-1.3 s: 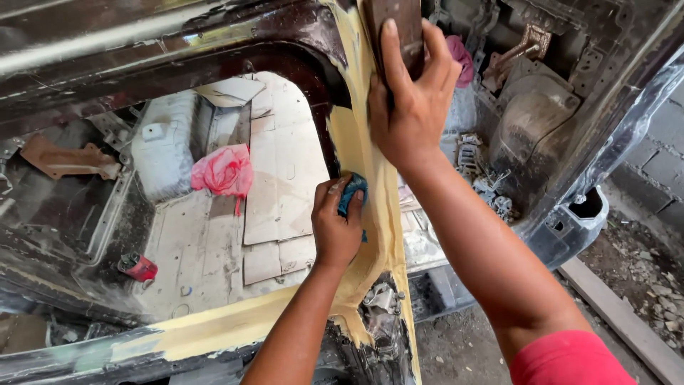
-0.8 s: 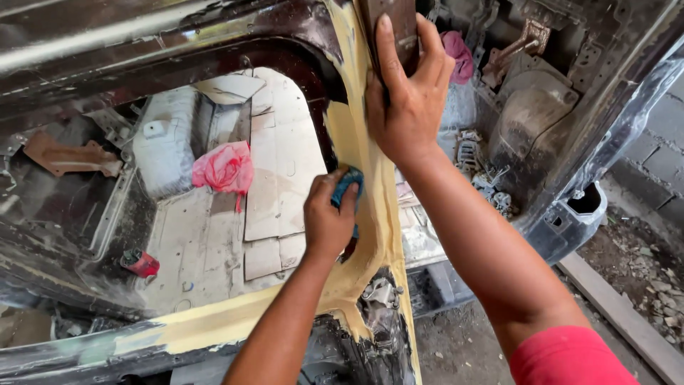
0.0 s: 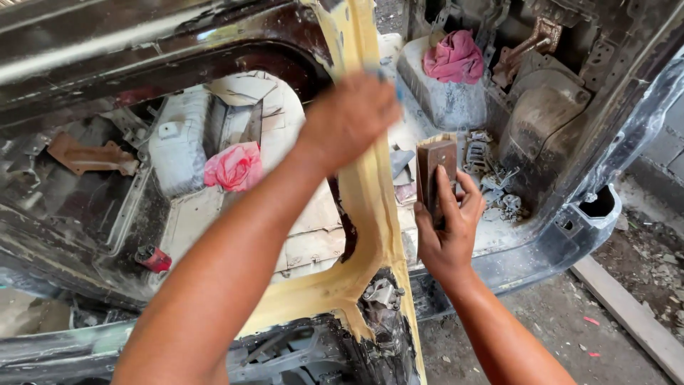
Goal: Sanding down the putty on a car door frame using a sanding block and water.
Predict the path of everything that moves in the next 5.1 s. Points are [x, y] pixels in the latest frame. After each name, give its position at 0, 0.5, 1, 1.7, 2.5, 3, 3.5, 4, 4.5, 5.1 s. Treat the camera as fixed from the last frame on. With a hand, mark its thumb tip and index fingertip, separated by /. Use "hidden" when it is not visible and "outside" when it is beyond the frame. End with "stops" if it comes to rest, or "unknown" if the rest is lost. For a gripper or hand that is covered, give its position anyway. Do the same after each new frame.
brown sanding block: [437, 180] [444, 193] [426, 194] [376, 56] [374, 38] [377, 70] [380, 87] [377, 59] [377, 52] [380, 75]
blue rag: [385, 86] [392, 185] [372, 59] [337, 167] [336, 164] [337, 168] [337, 164] stops
left hand: [381, 113]/[387, 109] [396, 211]/[394, 203] [376, 99]/[377, 86] [334, 172]/[325, 153] stops
right hand: [420, 208]/[440, 170] [425, 220]/[448, 184] [411, 219]/[429, 184] [365, 96]/[367, 49] [364, 78]/[364, 33] [368, 112]/[366, 73] [372, 128]/[371, 88] [368, 97]/[367, 57] [369, 94]/[367, 54] [371, 112]/[371, 72]

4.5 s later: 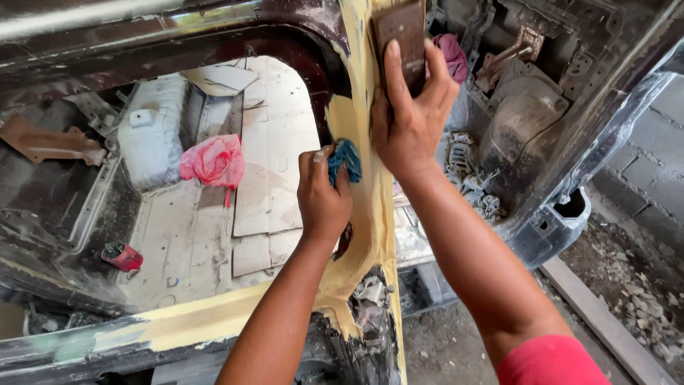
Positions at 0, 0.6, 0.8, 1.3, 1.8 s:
brown sanding block: [401, 50] [401, 75] [401, 54] [402, 80] [403, 63]
right hand: [386, 93]/[392, 52] [387, 112]/[393, 71] [383, 97]/[393, 50] [385, 119]/[394, 77] [386, 103]/[397, 55]

